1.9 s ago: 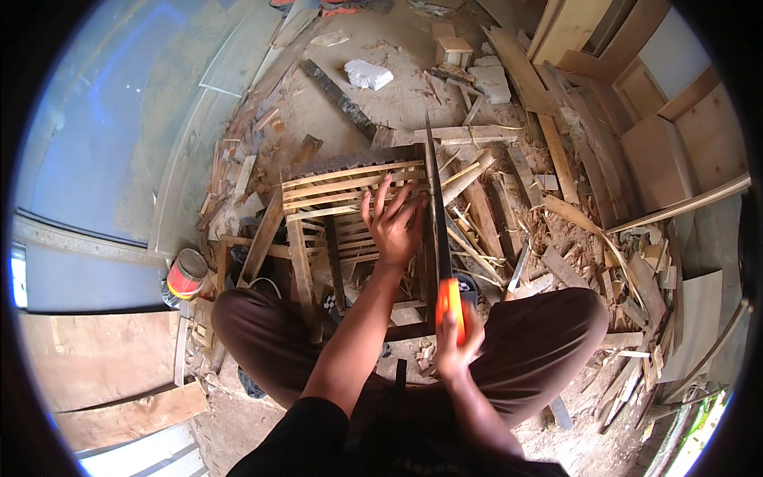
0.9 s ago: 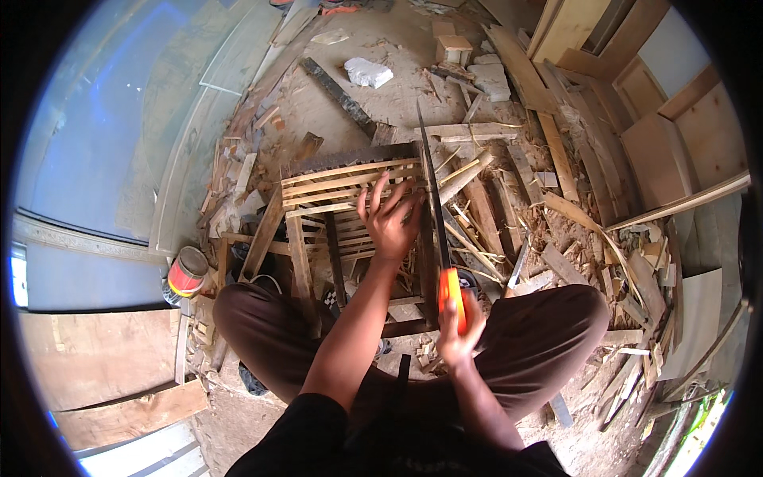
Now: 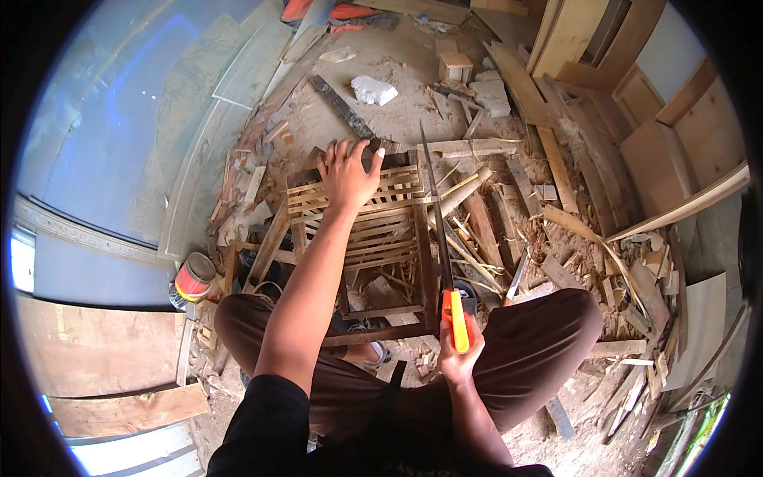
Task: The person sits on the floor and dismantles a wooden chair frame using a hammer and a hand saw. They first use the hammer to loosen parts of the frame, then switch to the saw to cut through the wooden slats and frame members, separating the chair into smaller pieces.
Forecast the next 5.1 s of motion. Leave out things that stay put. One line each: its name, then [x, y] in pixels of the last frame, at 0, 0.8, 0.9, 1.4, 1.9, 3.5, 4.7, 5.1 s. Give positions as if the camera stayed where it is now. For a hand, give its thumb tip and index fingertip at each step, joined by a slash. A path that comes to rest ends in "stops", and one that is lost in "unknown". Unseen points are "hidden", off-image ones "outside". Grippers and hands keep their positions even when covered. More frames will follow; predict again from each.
left hand: [379, 155]/[367, 147] [381, 159]/[365, 157] [380, 160]/[365, 157] [379, 164]/[367, 163] stops
right hand: [441, 322]/[447, 313] [448, 328]/[452, 324] [448, 332]/[450, 329] [450, 322]/[452, 326] [461, 326]/[462, 333] [449, 324]/[450, 322] [448, 330]/[450, 332] [448, 331]/[456, 325]

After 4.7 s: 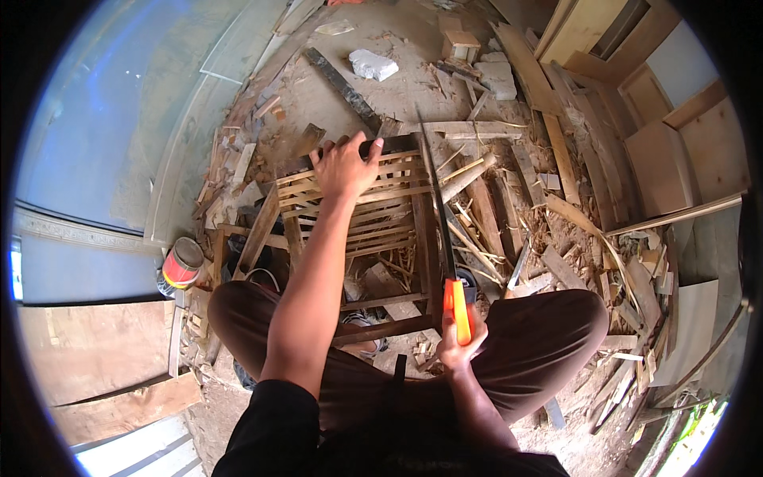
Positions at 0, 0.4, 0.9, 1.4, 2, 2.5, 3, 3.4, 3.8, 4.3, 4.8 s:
hand saw with orange handle: [445, 241] [446, 235] [443, 253] [444, 289] [467, 244] [453, 259] [456, 273] [452, 276] [443, 275] [457, 275] [468, 278]
right hand: [451, 327]/[453, 329] [450, 327]/[458, 321] [450, 336]/[451, 333] [451, 358]/[448, 353] [463, 338]/[462, 338] [474, 345]/[459, 344] [462, 356]/[463, 350] [462, 364]/[462, 362] [450, 361]/[455, 363] [476, 358]/[469, 369] [502, 350]/[500, 351]

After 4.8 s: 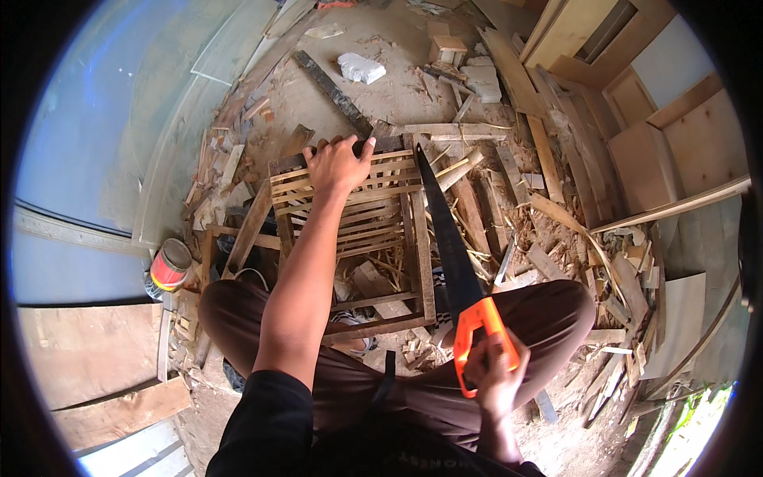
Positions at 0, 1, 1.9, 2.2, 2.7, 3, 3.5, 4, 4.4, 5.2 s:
hand saw with orange handle: [459, 268] [449, 285] [447, 290] [445, 289] [446, 289] [445, 289] [442, 291] [445, 284] [454, 281] [449, 225]
left hand: [371, 141]/[353, 142] [370, 141]/[350, 143] [369, 142]/[348, 141] [371, 141]/[349, 141] [371, 142]/[348, 141] [370, 142]/[348, 141] [371, 142]/[349, 142] [375, 143]/[353, 140] [395, 163]/[374, 145] [409, 190]/[391, 190]
right hand: [495, 337]/[492, 340] [460, 366]/[459, 363] [459, 369]/[457, 375] [454, 370]/[453, 376] [457, 371]/[456, 377] [458, 370]/[455, 377] [457, 370]/[454, 376] [454, 363]/[454, 373] [468, 359]/[461, 363] [458, 305]/[458, 315]

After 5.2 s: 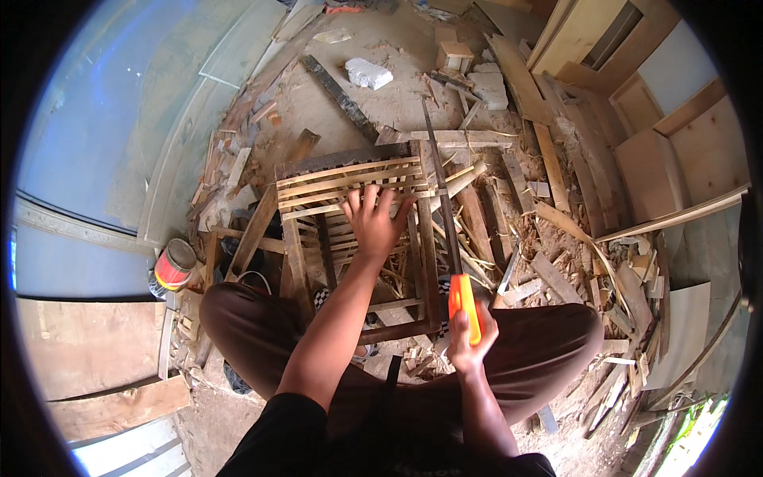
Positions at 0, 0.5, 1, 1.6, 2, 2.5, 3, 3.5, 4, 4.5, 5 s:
hand saw with orange handle: [451, 233] [438, 221] [439, 224] [436, 224] [434, 208] [433, 205] [431, 204] [439, 237] [443, 246] [450, 139] [406, 154]
slatted wooden chair frame: [356, 240] [353, 240] [353, 241] [350, 236] [351, 239] [351, 238] [350, 237] [349, 235] [323, 223] [342, 237] [342, 239]
left hand: [411, 197]/[393, 197] [410, 199]/[392, 198] [406, 200]/[393, 199] [402, 193]/[386, 194] [402, 194]/[386, 194] [401, 194]/[386, 195] [403, 196]/[386, 196] [390, 186]/[376, 187] [333, 167]/[320, 171] [381, 194]/[363, 198] [378, 197]/[361, 198]
right hand: [458, 314]/[458, 323] [448, 291]/[448, 301] [453, 295]/[446, 305] [456, 296]/[456, 309] [451, 275]/[446, 287] [453, 272]/[449, 288] [451, 271]/[447, 286] [458, 304]/[452, 317] [467, 301]/[460, 310] [451, 192]/[453, 191] [401, 185]/[407, 184]

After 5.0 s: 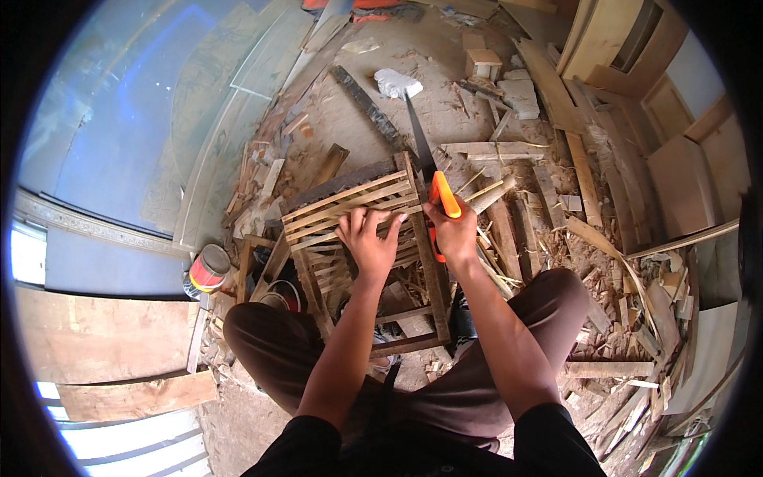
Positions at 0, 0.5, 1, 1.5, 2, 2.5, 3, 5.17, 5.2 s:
hand saw with orange handle: [430, 173] [436, 179] [448, 222] [445, 250] [447, 251] [456, 277] [447, 238] [447, 283] [448, 282]
right hand: [425, 205]/[431, 204] [428, 204]/[431, 200] [477, 287]/[469, 296] [472, 321]/[468, 329] [472, 322]/[467, 332] [473, 344]/[473, 354] [471, 312]/[468, 325] [469, 343]/[467, 360] [471, 338]/[470, 356]

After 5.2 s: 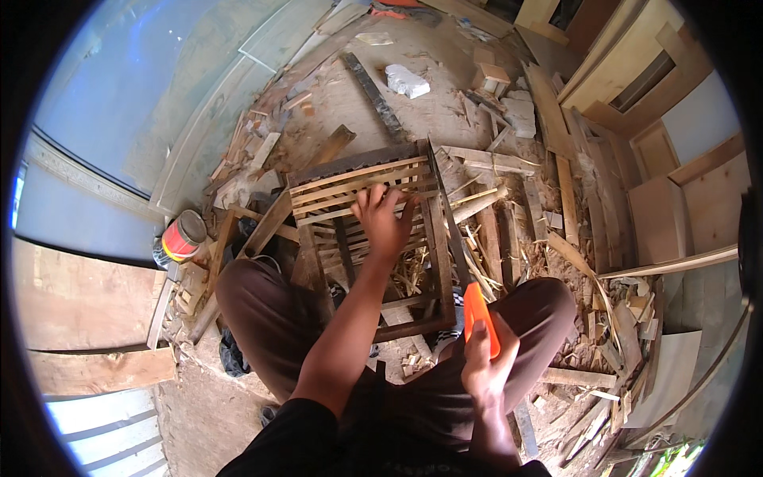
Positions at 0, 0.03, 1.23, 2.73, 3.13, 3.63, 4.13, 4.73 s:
hand saw with orange handle: [461, 262] [463, 261] [483, 269] [496, 269] [472, 175] [445, 150] [458, 158] [500, 245]
slatted wooden chair frame: [372, 242] [372, 242] [373, 235] [365, 227] [370, 231] stops
left hand: [418, 197]/[403, 200] [417, 197]/[403, 200] [413, 195]/[407, 193] [390, 147]/[368, 133] [398, 155]/[377, 141] stops
right hand: [481, 320]/[473, 339] [483, 315]/[476, 335] [515, 356]/[489, 367] [488, 327]/[472, 327] [463, 226]/[463, 229] [447, 190]/[447, 186] [466, 202]/[469, 200] [477, 272]/[491, 264]

